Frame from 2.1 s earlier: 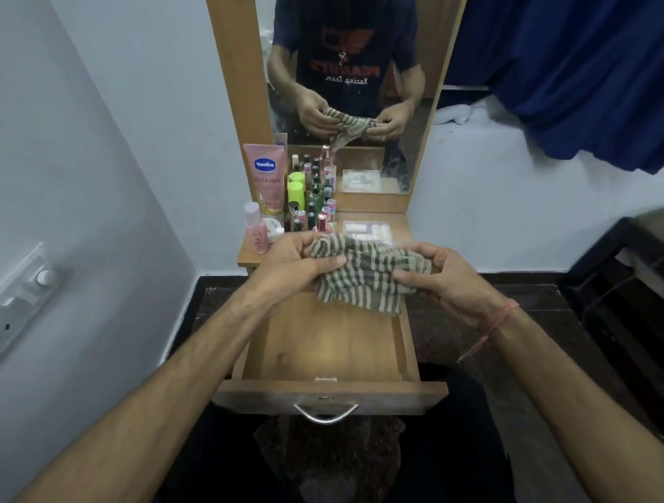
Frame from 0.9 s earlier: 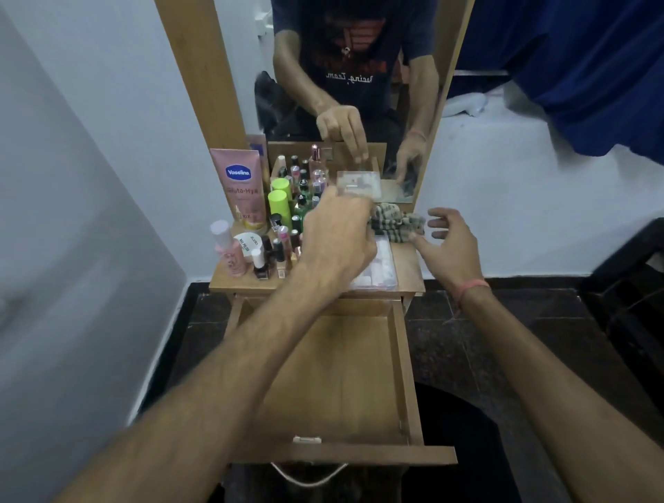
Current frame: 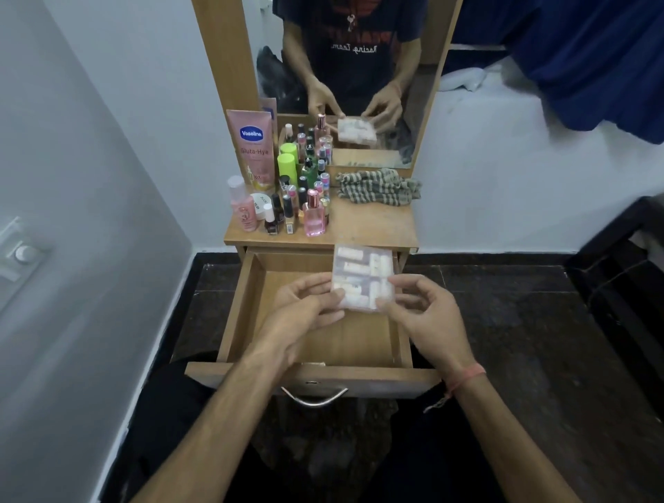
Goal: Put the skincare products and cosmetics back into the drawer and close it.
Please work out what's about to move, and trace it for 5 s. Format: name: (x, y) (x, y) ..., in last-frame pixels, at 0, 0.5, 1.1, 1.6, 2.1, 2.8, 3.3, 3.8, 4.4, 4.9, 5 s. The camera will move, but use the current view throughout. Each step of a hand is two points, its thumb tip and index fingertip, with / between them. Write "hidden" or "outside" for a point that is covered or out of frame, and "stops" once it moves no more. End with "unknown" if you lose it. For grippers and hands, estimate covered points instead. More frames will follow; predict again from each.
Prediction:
clear plastic box of false nails: (362, 278) (360, 294) stops
pink perfume bottle: (313, 216) (313, 216) (313, 216) (313, 216) (320, 229) (382, 335) (387, 355) stops
dark nail polish with white cap: (270, 220) (270, 220) (270, 220) (270, 220) (270, 220) (270, 220) (270, 220) (270, 220) (268, 213) (279, 234) (300, 260)
clear nail polish with black cap: (289, 217) (289, 217) (289, 217) (289, 217) (289, 217) (289, 217) (289, 217) (289, 217) (287, 215) (302, 236) (328, 266)
left hand: (342, 295)/(337, 280) (346, 310)/(338, 299) (344, 305)/(338, 293) (269, 194)/(263, 191) (310, 239)/(300, 225) (377, 334)/(377, 322) (379, 363)/(380, 351) (319, 272)/(318, 263) (271, 217)/(266, 201) (278, 236)/(275, 230) (300, 262)/(296, 255)
right hand: (378, 303)/(388, 285) (384, 309)/(381, 300) (372, 310)/(373, 298) (321, 204)/(314, 173) (333, 221)/(326, 211) (386, 327)/(385, 317) (388, 366)/(388, 347) (363, 307)/(352, 288) (291, 213)/(284, 185) (308, 231)/(306, 221) (335, 259)/(333, 249)

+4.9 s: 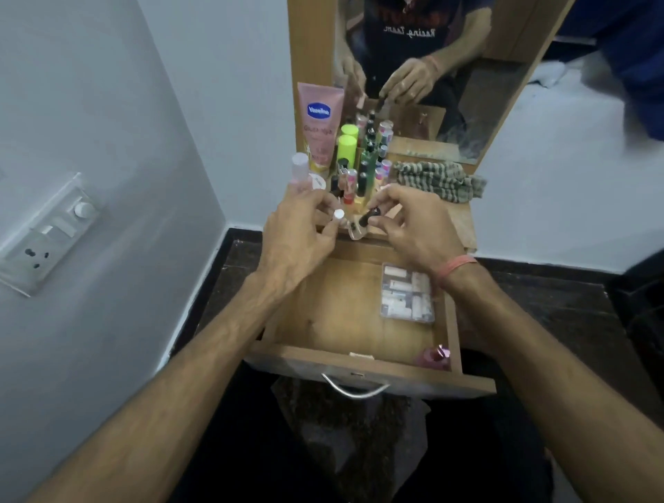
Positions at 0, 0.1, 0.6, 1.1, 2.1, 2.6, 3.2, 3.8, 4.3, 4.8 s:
dark nail polish with white cap: (338, 219) (358, 249) (420, 324) stops
clear nail polish with black cap: (362, 224) (386, 258) (433, 326) stops
dark nail polish with gold cap: (381, 202) (381, 202) (381, 202) (381, 202) (387, 210) (409, 320) stops
orange nail polish with black cap: (360, 191) (360, 191) (360, 191) (360, 191) (373, 193) (395, 317) (399, 320) stops
yellow and pink lip balm: (382, 183) (382, 183) (382, 183) (382, 183) (382, 183) (382, 183) (382, 183) (382, 183) (385, 200) (389, 317)
red and pink lip balm: (350, 186) (350, 186) (350, 186) (350, 186) (350, 186) (350, 186) (350, 186) (353, 178) (360, 194) (375, 309)
left hand: (340, 222)/(338, 215) (360, 251)/(358, 243) (418, 324)/(421, 317) (425, 330)/(428, 319) (378, 191)/(375, 183) (399, 315)/(401, 308) (408, 326)/(402, 310) (359, 174)/(359, 157) (360, 182)/(363, 173) (375, 306)/(375, 301)
right hand: (372, 220)/(372, 209) (398, 252)/(397, 241) (442, 325)/(439, 315) (440, 331)/(442, 319) (385, 209)/(394, 200) (410, 326)/(411, 309) (412, 332)/(410, 313) (388, 188)/(387, 169) (390, 196)/(393, 186) (393, 318)/(391, 310)

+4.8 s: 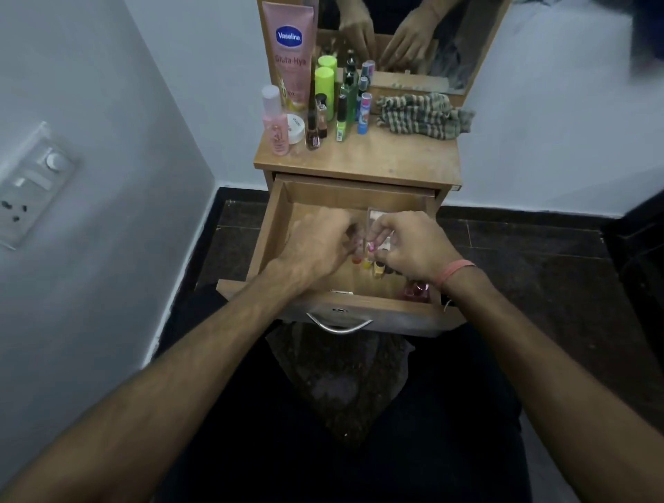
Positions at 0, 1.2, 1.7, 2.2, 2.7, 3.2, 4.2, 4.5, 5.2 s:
blue and pink lip balm: (364, 113) (364, 116) (376, 191) (366, 265) stops
lime green nail polish with black cap: (340, 119) (340, 119) (340, 119) (340, 119) (340, 119) (340, 119) (363, 142) (357, 242) (353, 271)
blue nail polish with black cap: hidden hidden (360, 102) (360, 102) (360, 102) (360, 102) (389, 135) (384, 246) (376, 276)
left hand: (356, 246)/(356, 240) (356, 112)/(352, 90) (359, 201)/(356, 183) (351, 238)/(345, 219) (351, 241)/(346, 218) (349, 149)/(343, 131) (367, 124)/(364, 108) (361, 228)/(359, 218) (360, 261)/(355, 251)
right hand: (374, 256)/(371, 248) (366, 103)/(364, 89) (379, 186)/(383, 172) (370, 265)/(366, 261) (367, 270)/(364, 261) (373, 124)/(371, 119) (394, 116)/(393, 110) (386, 228)/(389, 223) (377, 270)/(375, 263)

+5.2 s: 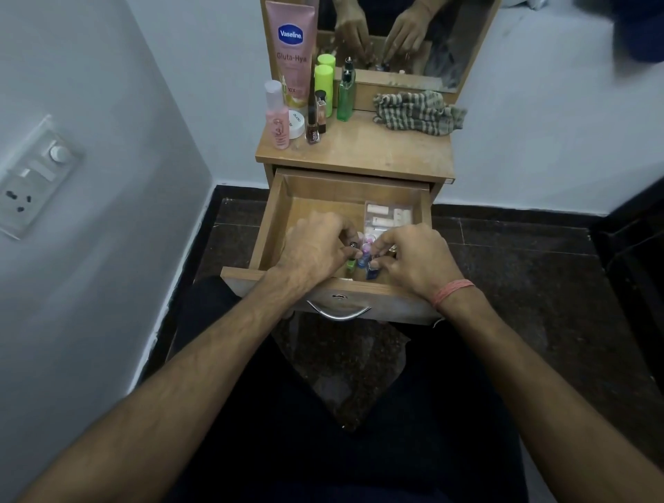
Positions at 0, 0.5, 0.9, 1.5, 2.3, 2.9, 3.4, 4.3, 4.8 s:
dark brown nail polish: (312, 128) (312, 128) hidden hidden (392, 250) (395, 262) (395, 264) (388, 264) (388, 264)
square nail polish with black label: (322, 121) (322, 121) hidden hidden (407, 250) (408, 260) (408, 260) (406, 265) (406, 265)
left hand: (359, 250)/(353, 240) (370, 254)/(350, 240) (317, 92)/(314, 76) (308, 110)/(312, 108) (395, 243)/(396, 233) (393, 255)/(401, 246) (387, 259)/(392, 247) (340, 105)/(335, 81) (312, 109)/(320, 102)
right hand: (375, 258)/(373, 251) (368, 259)/(376, 248) (352, 128)/(344, 118) (332, 112)/(319, 101) (407, 250)/(411, 243) (408, 263)/(407, 258) (410, 266)/(405, 255) (364, 136)/(364, 127) (352, 140)/(350, 133)

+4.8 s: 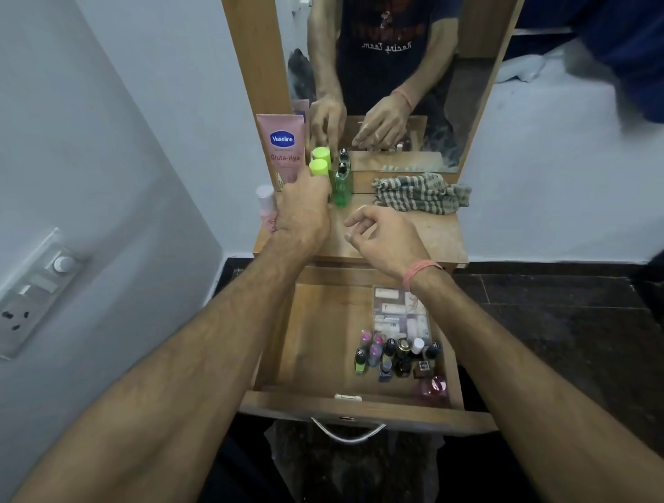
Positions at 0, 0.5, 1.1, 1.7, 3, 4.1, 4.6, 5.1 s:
beige nail polish with dark cap: hidden (355, 328) (348, 368) stops
green glass spray bottle: (341, 187) (341, 187) (341, 187) (341, 187) (353, 191) (371, 375) (364, 382) (363, 378)
left hand: (308, 203)/(316, 195) (364, 337)/(358, 322) (358, 378)/(352, 353) (359, 377)/(348, 353) (355, 193)/(341, 179) (359, 389)/(366, 358) (334, 381)/(365, 373) (328, 363)/(354, 365)
right hand: (350, 233)/(347, 227) (366, 344)/(365, 323) (368, 365)/(360, 346) (374, 358)/(358, 354) (357, 193)/(354, 176) (373, 385)/(375, 370) (372, 391)/(370, 376) (378, 388)/(368, 371)

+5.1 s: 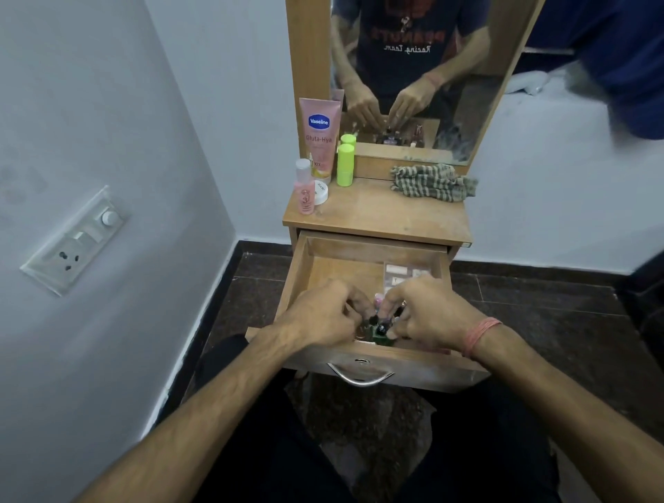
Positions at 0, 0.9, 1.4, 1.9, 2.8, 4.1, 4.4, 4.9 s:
neon green tube: (345, 165) (346, 160) (361, 189) (346, 306) (350, 327) stops
small white cream jar: (319, 192) (319, 192) (319, 192) (319, 192) (319, 192) (336, 204) (338, 256) (321, 298)
left hand: (349, 312)/(371, 316) (359, 197)/(349, 164) (355, 218)/(337, 191) (331, 254)/(343, 291) (336, 265)/(339, 322) (317, 225)/(305, 219) (318, 232)/(320, 238) (312, 293)/(311, 280)
right hand: (391, 334)/(384, 320) (343, 167)/(344, 143) (359, 188)/(367, 168) (354, 316)/(342, 296) (369, 316)/(339, 302) (328, 214)/(338, 198) (331, 272)/(334, 239) (318, 316)/(313, 287)

